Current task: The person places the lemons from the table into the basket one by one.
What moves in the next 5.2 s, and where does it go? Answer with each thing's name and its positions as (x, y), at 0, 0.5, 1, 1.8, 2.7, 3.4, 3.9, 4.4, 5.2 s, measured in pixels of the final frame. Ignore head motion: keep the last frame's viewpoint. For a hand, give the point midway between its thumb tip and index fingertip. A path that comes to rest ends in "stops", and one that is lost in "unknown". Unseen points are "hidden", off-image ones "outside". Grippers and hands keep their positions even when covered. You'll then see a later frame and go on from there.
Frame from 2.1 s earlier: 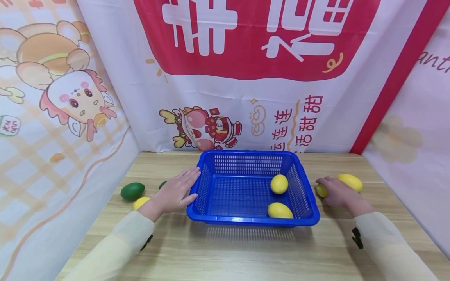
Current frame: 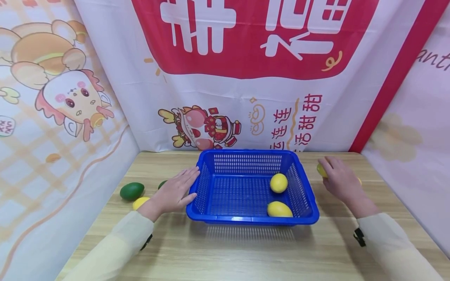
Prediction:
yellow lemon: (323, 169) (321, 164) (315, 162) (297, 165) (268, 172) (258, 185) (258, 189) stops
right hand: (318, 169) (316, 164) (310, 161) (292, 164) (262, 172) (252, 185) (251, 190) stops

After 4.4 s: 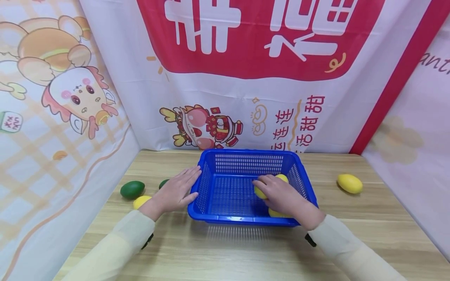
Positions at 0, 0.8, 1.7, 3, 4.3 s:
right hand: (253, 192) (255, 193) (260, 187) (293, 174) (331, 170)

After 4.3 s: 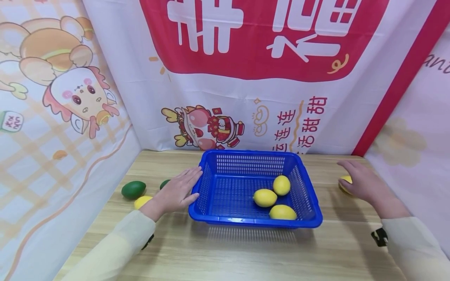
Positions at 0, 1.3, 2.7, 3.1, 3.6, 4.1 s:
right hand: (334, 172) (341, 177) (339, 182) (340, 182) (339, 181) (339, 175)

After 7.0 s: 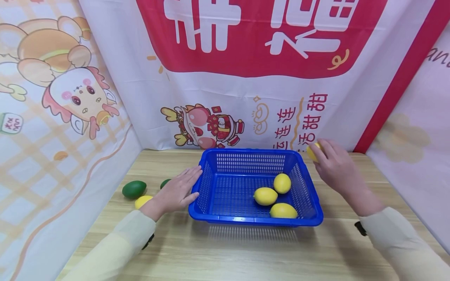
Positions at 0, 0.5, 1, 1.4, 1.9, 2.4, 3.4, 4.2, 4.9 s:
yellow lemon: (314, 151) (295, 156) (279, 162) (273, 167) (269, 172) (270, 176) (268, 180) (229, 185) (229, 185)
right hand: (309, 153) (290, 156) (276, 163) (269, 169) (266, 175) (266, 179) (265, 179) (269, 178) (275, 176)

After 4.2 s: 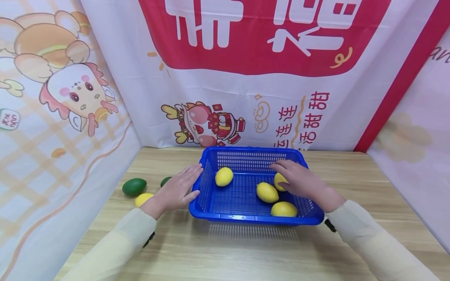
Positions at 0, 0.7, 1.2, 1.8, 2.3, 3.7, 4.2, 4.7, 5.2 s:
right hand: (270, 176) (275, 175) (286, 172) (304, 175) (309, 184) (307, 200) stops

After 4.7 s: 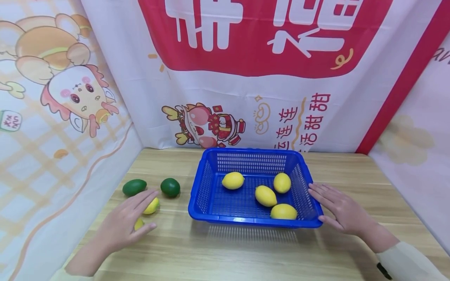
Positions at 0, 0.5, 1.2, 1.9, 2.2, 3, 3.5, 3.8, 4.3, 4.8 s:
yellow lemon: (137, 225) (137, 225) (131, 228) (132, 228) (133, 227) (133, 226) (134, 226) (133, 225) (136, 220) (146, 208)
left hand: (155, 208) (144, 212) (137, 224) (139, 227) (139, 227) (136, 226) (137, 226) (136, 225) (139, 218) (151, 205)

